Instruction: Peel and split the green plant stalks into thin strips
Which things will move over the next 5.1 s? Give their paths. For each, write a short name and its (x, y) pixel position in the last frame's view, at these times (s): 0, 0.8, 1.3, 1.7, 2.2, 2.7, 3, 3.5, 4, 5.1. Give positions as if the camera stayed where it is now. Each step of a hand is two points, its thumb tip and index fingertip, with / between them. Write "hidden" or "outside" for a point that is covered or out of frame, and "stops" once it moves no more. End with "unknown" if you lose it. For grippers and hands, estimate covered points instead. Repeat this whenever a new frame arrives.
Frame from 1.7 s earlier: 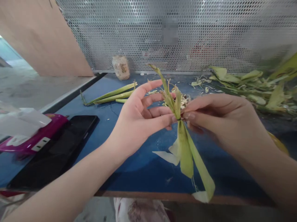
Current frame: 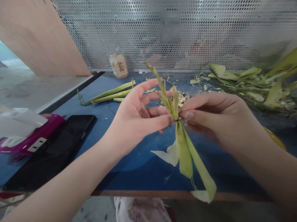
tied bundle of green leaves: (180, 132) (181, 131) (181, 131) (181, 132) (181, 131) (175, 125) (168, 127) (169, 133) (163, 136) (164, 127)
left hand: (176, 118)/(164, 78) (172, 115)/(158, 79) (174, 117)/(157, 74) (175, 116)/(159, 75) (173, 114)/(162, 78) (164, 113)/(155, 75) (162, 118)/(156, 69) (163, 122)/(156, 67) (158, 118)/(158, 75) (161, 105)/(156, 91)
right hand: (184, 116)/(189, 111) (183, 115)/(186, 113) (183, 115)/(185, 114) (182, 111)/(183, 112) (185, 108)/(183, 112) (184, 104)/(183, 109) (175, 111)/(178, 119) (172, 114)/(176, 120) (167, 120)/(173, 125) (173, 114)/(173, 120)

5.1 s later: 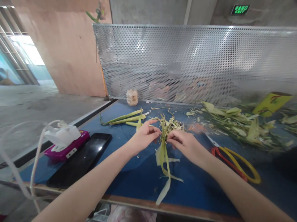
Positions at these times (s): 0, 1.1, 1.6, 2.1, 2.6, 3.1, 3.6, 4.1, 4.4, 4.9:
tied bundle of green leaves: (163, 149) (173, 152) (153, 135) (151, 134) (151, 136) (155, 139) (165, 139) (168, 137) stops
left hand: (162, 132)/(159, 122) (167, 137)/(164, 121) (145, 123)/(137, 108) (142, 123)/(134, 107) (146, 122)/(138, 106) (155, 126)/(151, 109) (154, 124)/(150, 107) (149, 120)/(145, 106) (157, 128)/(150, 106) (163, 136)/(160, 118)
right hand: (170, 140)/(170, 144) (176, 138)/(176, 143) (155, 203)/(164, 190) (160, 174)/(164, 181) (206, 120)/(204, 116) (158, 140)/(163, 143) (166, 135)/(167, 139) (170, 133)/(175, 138) (173, 136)/(172, 139) (177, 135)/(171, 137)

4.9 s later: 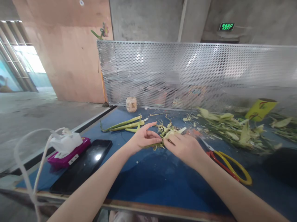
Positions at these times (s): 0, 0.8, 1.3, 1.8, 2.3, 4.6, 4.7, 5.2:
tied bundle of green leaves: (165, 140) (167, 141) (168, 138) (166, 140) (165, 143) (161, 159) stops
left hand: (161, 141)/(158, 124) (161, 144)/(160, 127) (162, 142)/(158, 120) (161, 141)/(161, 121) (162, 143)/(164, 123) (153, 152)/(161, 137) stops
right hand: (173, 140)/(168, 142) (174, 140)/(171, 143) (176, 138)/(174, 141) (172, 143)/(170, 136) (173, 145)/(169, 145) (167, 158)/(167, 161) stops

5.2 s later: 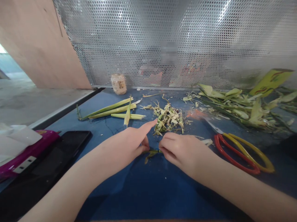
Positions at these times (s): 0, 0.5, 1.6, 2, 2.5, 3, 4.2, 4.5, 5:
tied bundle of green leaves: (158, 152) (158, 152) (159, 153) (158, 153) (157, 150) (158, 149) (172, 154) (179, 157) (169, 142)
left hand: (147, 146)/(156, 124) (143, 147)/(154, 123) (149, 149)/(158, 122) (148, 148)/(157, 120) (145, 144)/(153, 119) (153, 137)/(162, 113) (157, 144)/(179, 116) (157, 140)/(183, 121) (150, 136)/(172, 114)
right hand: (165, 149)/(165, 153) (166, 150)/(166, 154) (164, 149)/(164, 152) (164, 149)/(164, 152) (164, 150)/(164, 155) (161, 144)/(157, 147) (163, 139)/(158, 142) (162, 133)/(159, 139) (162, 146)/(161, 145)

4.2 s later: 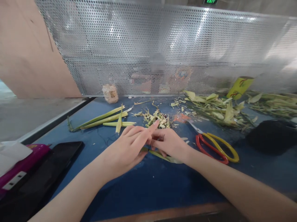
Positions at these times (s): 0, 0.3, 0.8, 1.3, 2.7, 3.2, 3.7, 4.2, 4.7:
tied bundle of green leaves: (158, 155) (163, 157) (155, 144) (158, 142) (160, 142) (162, 142) (163, 143) (164, 142) (163, 138)
scissors with red and yellow handles: (210, 143) (210, 143) (210, 143) (210, 143) (231, 173) (192, 200) (188, 190) (184, 190) (183, 189)
left hand: (145, 147)/(159, 123) (145, 144)/(161, 127) (139, 141)/(154, 122) (135, 138)/(146, 116) (137, 140)/(148, 116) (138, 141)/(148, 115) (138, 144)/(145, 113) (135, 141)/(145, 113) (137, 143)/(150, 117)
right hand: (151, 143)/(147, 146) (149, 138)/(148, 144) (150, 149)/(149, 148) (164, 130)/(164, 127) (215, 143)/(217, 190) (185, 153)/(177, 217) (185, 151)/(176, 204) (181, 151)/(173, 201) (180, 150)/(174, 197)

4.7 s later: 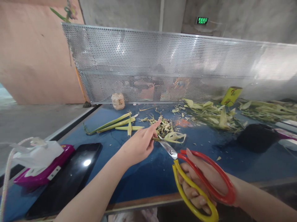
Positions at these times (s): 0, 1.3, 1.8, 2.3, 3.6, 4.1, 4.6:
tied bundle of green leaves: (171, 137) (176, 141) (176, 141) (176, 141) (178, 128) (166, 124) (170, 115)
scissors with red and yellow handles: (189, 171) (221, 161) (204, 149) stops
left hand: (151, 141)/(161, 121) (147, 133)/(154, 116) (152, 136)/(161, 122) (158, 143)/(165, 125) (158, 147)/(161, 120) (160, 145)/(170, 128) (165, 139)/(178, 127)
right hand: (184, 147)/(182, 179) (213, 140)/(209, 165) (189, 145)/(189, 137) (179, 127)/(176, 128) (179, 116)/(178, 117) (171, 127)/(172, 125) (181, 115)/(179, 118)

